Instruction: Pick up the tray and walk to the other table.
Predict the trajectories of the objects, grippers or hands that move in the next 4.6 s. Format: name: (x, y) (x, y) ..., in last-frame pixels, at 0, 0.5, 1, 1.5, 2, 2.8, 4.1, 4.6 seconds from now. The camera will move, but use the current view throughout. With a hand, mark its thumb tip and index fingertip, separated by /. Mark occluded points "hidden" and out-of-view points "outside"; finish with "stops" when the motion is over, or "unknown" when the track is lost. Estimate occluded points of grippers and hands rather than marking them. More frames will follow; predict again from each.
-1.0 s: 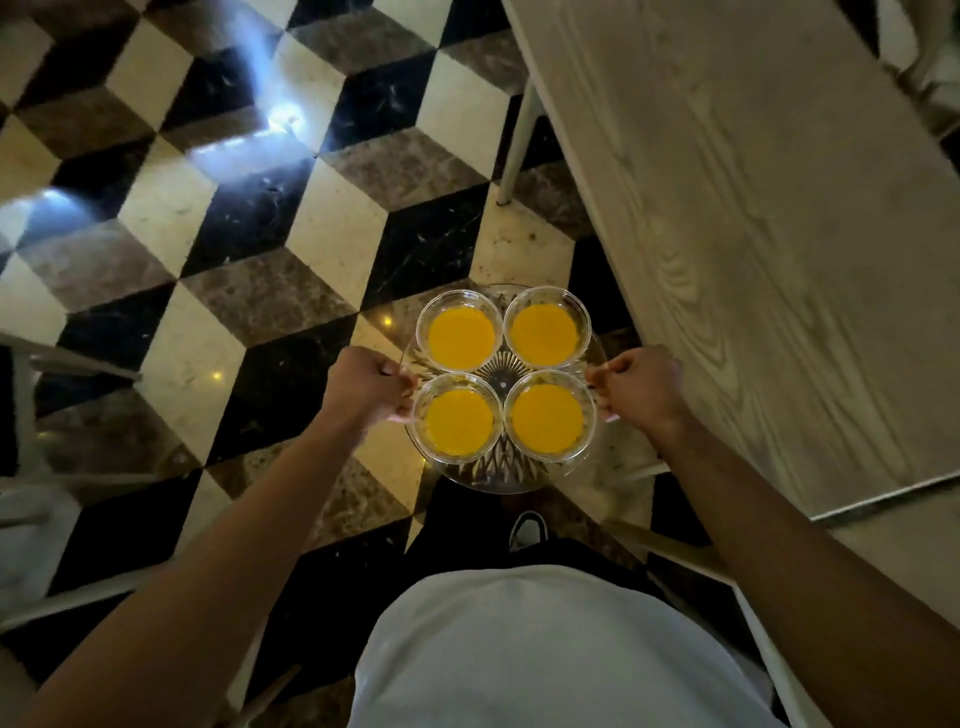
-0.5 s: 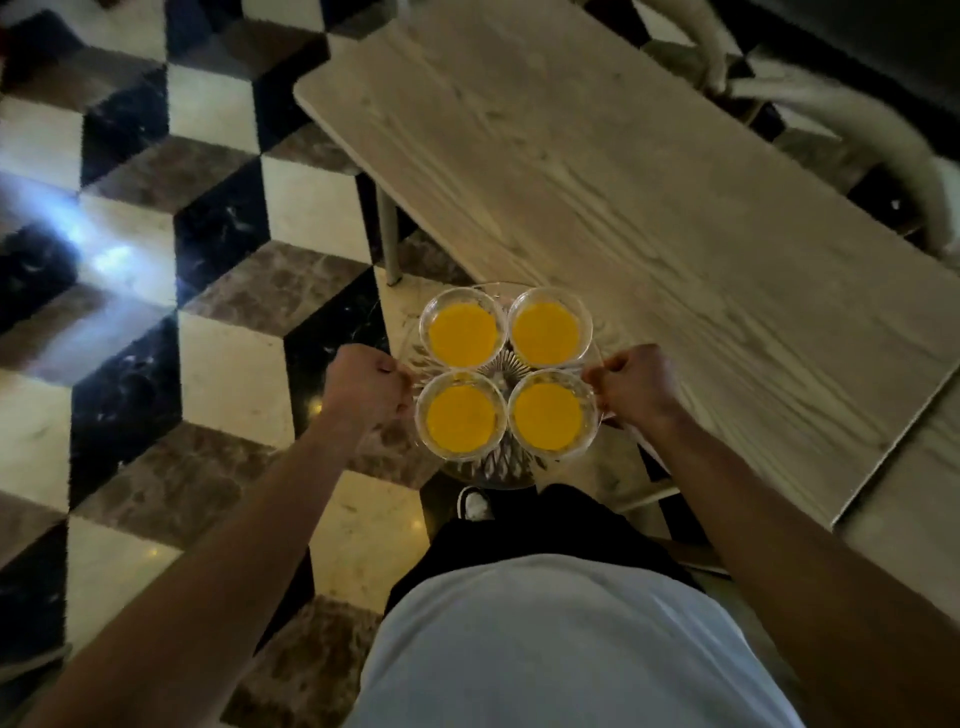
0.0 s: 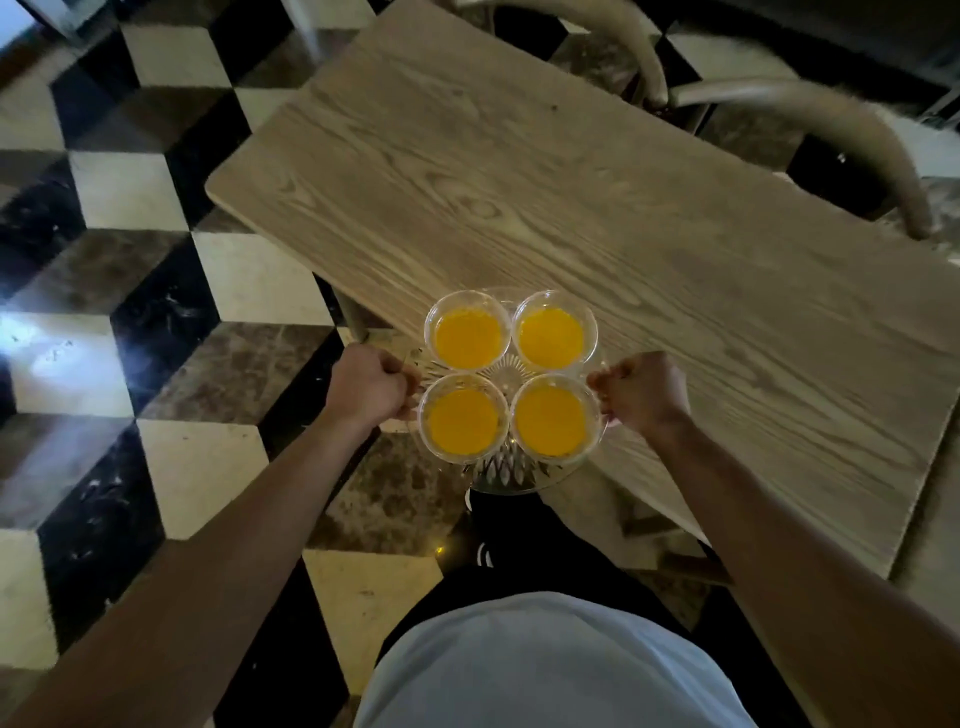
clear round tray with four cups of orange juice: (509, 387) (530, 279) (561, 247) (568, 234) (572, 230) stops
left hand: (399, 386)/(409, 386) (441, 255)/(451, 254) (475, 212)/(492, 215) (499, 195)/(514, 193) (504, 189)/(520, 193) (503, 190)/(520, 193) (514, 172)/(512, 172) (482, 188)/(480, 188)
right hand: (588, 377)/(597, 393) (611, 284)/(612, 297) (634, 276)/(630, 283) (630, 268)/(623, 275) (632, 263)/(624, 268) (631, 256)/(624, 266) (651, 253)/(656, 253) (631, 271)/(639, 263)

